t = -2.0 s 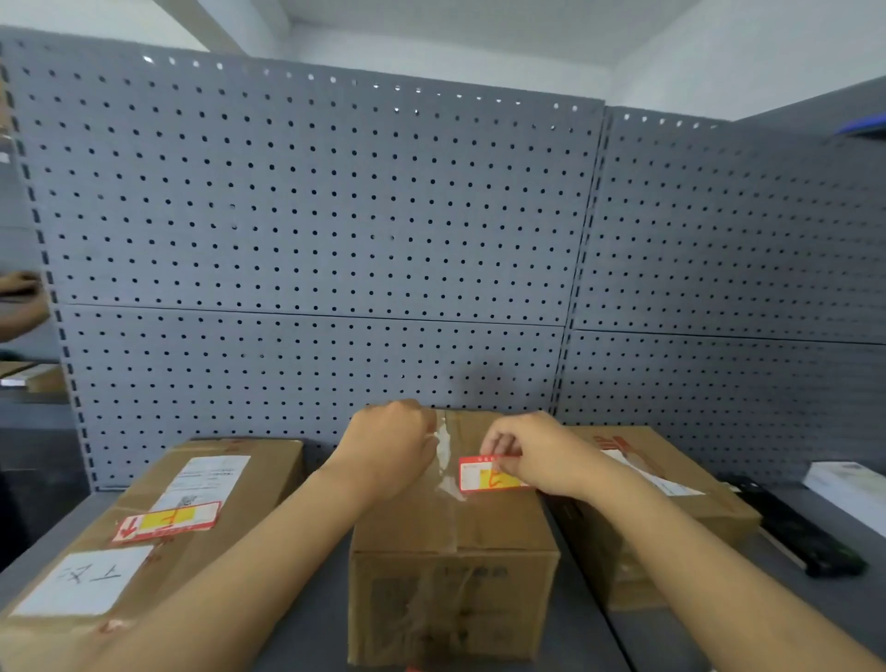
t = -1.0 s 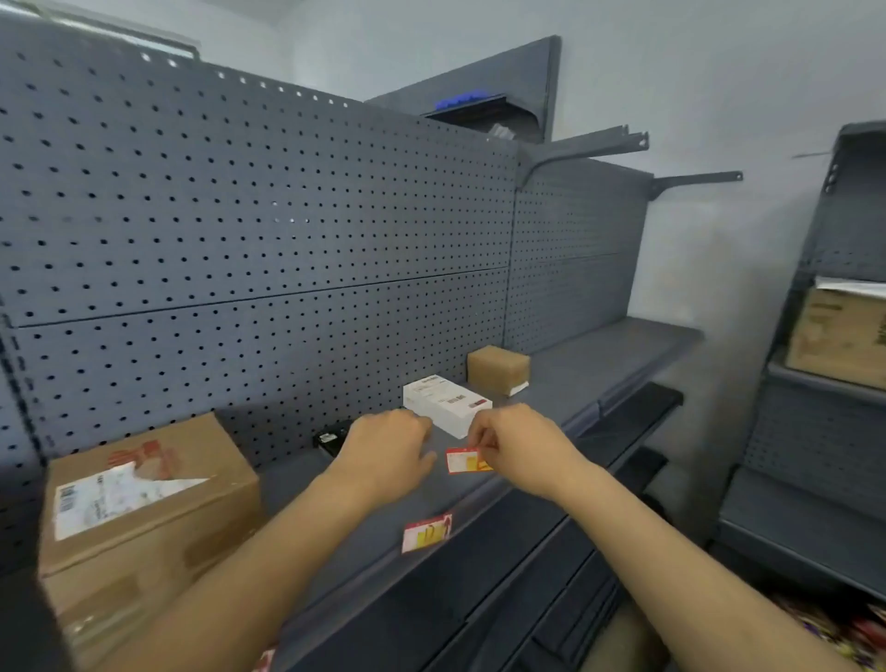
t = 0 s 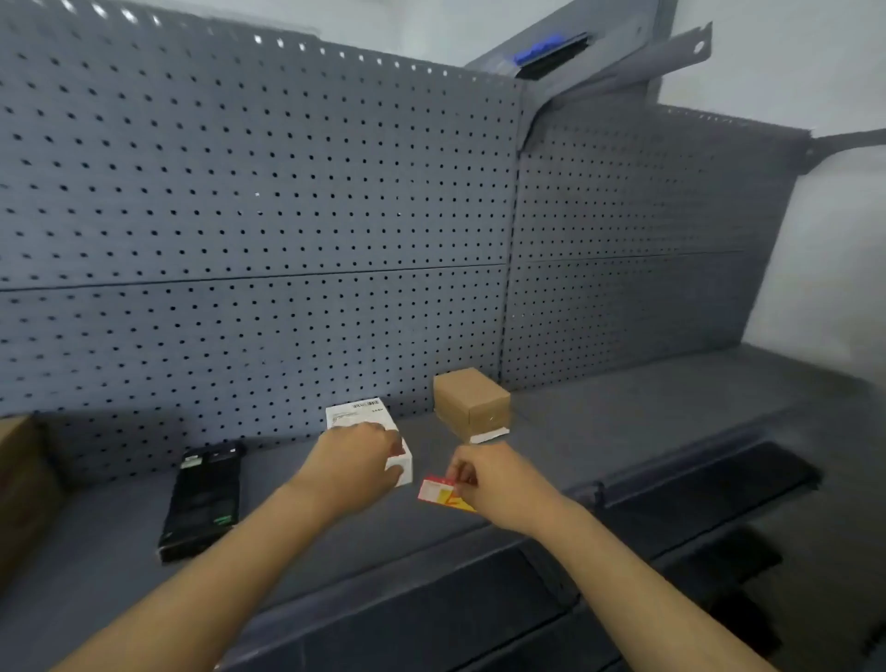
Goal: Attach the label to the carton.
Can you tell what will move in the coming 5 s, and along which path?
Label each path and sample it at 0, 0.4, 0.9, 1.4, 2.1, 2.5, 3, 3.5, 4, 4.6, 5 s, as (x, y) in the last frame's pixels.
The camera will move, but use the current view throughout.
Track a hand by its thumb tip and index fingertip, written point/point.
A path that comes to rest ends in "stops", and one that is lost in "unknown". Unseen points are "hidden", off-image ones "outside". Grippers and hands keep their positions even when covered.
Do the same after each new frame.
red and yellow label marked E: (447, 495) (425, 520) (410, 529) (411, 533) (408, 548) stops
left hand: (400, 459)/(401, 442) (368, 501)/(367, 488) (377, 575)/(384, 569) (380, 580)/(397, 554) (381, 584)/(399, 543) (331, 566)/(332, 552) outside unknown
right hand: (459, 486)/(450, 481) (433, 509)/(424, 506) (422, 515)/(409, 512) (421, 525)/(416, 518) (414, 537)/(406, 534) (378, 533)/(360, 519) outside unknown

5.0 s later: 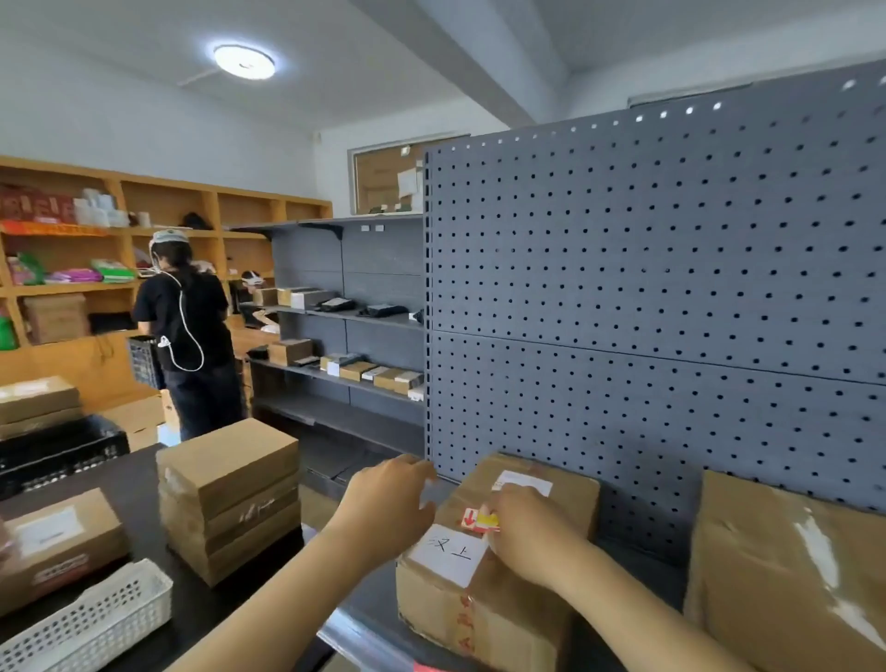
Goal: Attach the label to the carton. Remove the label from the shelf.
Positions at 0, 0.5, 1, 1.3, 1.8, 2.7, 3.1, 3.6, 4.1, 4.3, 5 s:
red and yellow label marked F: (483, 521) (485, 518) (500, 505) (556, 506) outside hidden hidden hidden hidden hidden hidden
left hand: (440, 492)/(444, 471) (468, 471)/(477, 453) (449, 468)/(467, 435) (499, 481)/(520, 467) outside unknown
right hand: (490, 520)/(481, 514) (489, 515)/(493, 508) (520, 493)/(517, 502) (556, 507)/(553, 495) outside unknown

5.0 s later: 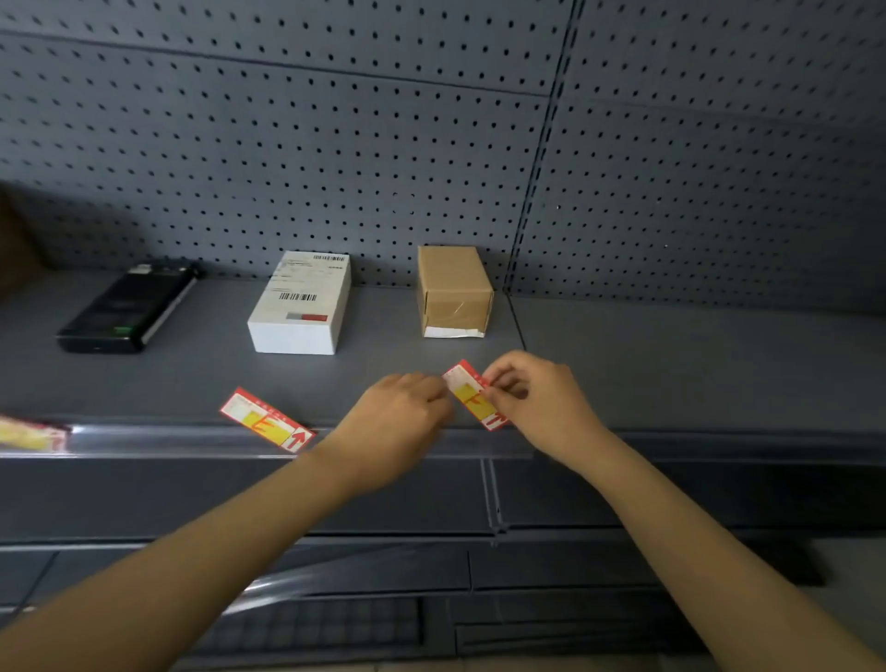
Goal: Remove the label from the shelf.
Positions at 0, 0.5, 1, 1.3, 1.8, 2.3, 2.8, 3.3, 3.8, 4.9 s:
red and yellow label marked F: (476, 395) (480, 393) (480, 401) (472, 408) (464, 410) (461, 434) (460, 440) (453, 447) (455, 447) (464, 447)
left hand: (437, 428)/(438, 423) (418, 485)/(431, 472) (434, 464)/(456, 438) (443, 452)/(474, 414) (430, 464)/(460, 439) (420, 438)/(437, 419) (434, 412)/(438, 416) (421, 436)/(433, 421) (422, 437)/(428, 417) (217, 404)/(236, 397)
right hand: (486, 391)/(484, 385) (497, 391)/(497, 385) (498, 403)/(498, 395) (490, 407)/(490, 401) (481, 409)/(480, 401) (492, 430)/(493, 411) (492, 437)/(486, 439) (490, 435)/(471, 430) (495, 451)/(470, 434) (280, 438)/(278, 428)

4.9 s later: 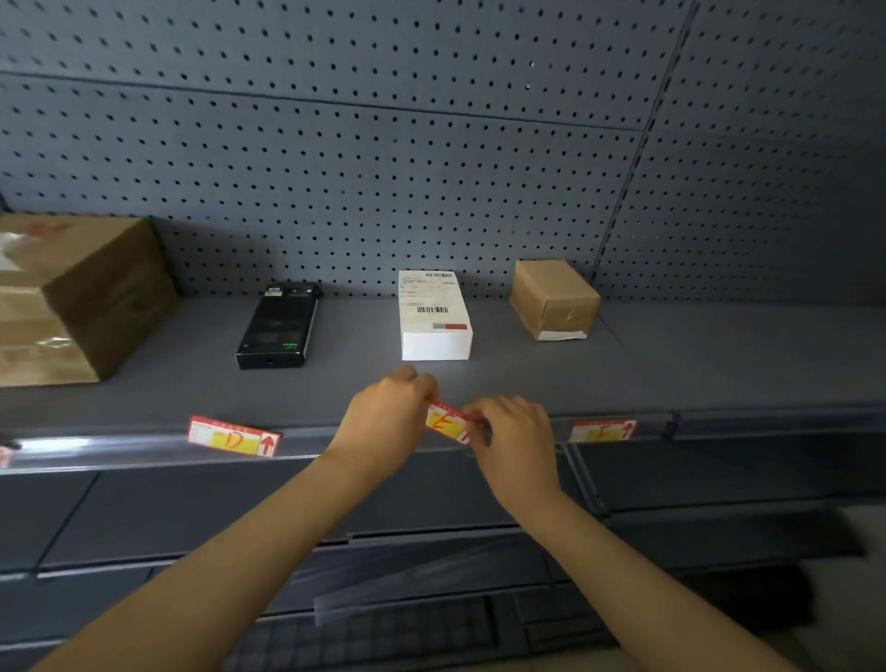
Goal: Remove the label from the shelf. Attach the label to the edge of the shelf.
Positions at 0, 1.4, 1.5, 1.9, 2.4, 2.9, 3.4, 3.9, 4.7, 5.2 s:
red and yellow label marked E: (447, 421) (433, 439) (463, 438) stops
red and yellow label marked D: (233, 438) (233, 438) (233, 438) (242, 439) (242, 445) (253, 448) (252, 448) (266, 447) stops
red and yellow label marked C: (6, 456) (6, 456) (6, 456) (6, 456) (6, 456) (6, 456) (6, 456) (6, 456) outside outside
left hand: (418, 400)/(428, 394) (371, 445)/(390, 415) (341, 450)/(359, 418) (192, 464)/(205, 421) (150, 487)/(167, 471) (179, 446)/(202, 439) (185, 444)/(207, 431) (79, 513)/(112, 481) outside outside
right hand: (468, 428)/(467, 419) (455, 451)/(430, 435) (425, 457)/(402, 441) (297, 455)/(278, 431) (269, 451)/(254, 441) (267, 457)/(252, 433) (271, 450)/(258, 440) (169, 514)/(143, 485) outside (8, 479)/outside

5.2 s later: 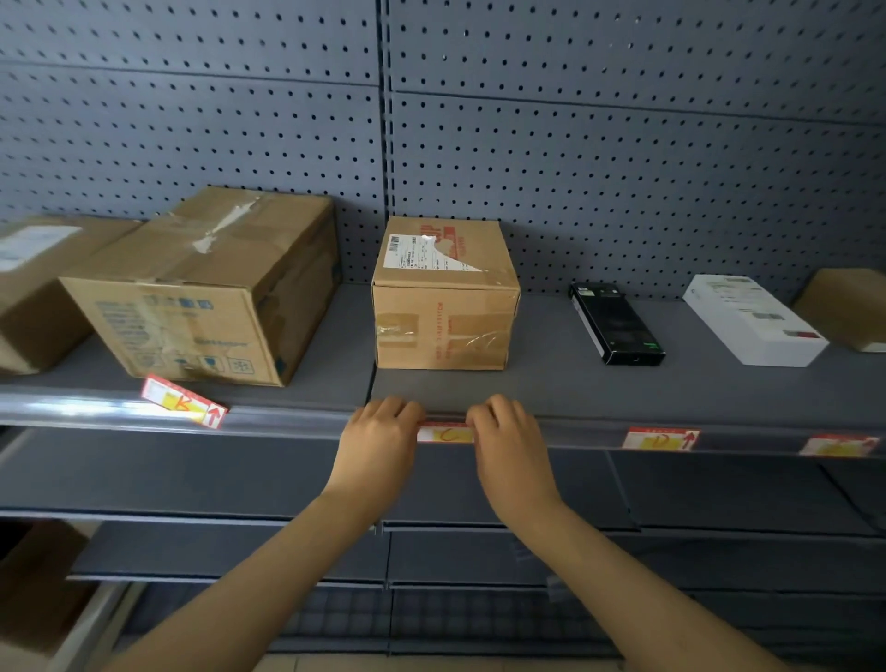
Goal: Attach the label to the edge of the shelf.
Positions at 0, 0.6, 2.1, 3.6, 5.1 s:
red and yellow label marked B: (184, 402) (184, 402) (162, 403) (160, 421) (64, 421)
left hand: (392, 453)/(407, 441) (388, 474)/(405, 448) (120, 413)/(135, 384) (115, 460)/(126, 444) outside
right hand: (490, 450)/(474, 433) (482, 448)/(465, 422) (203, 411)/(199, 403) (224, 415)/(213, 407) outside

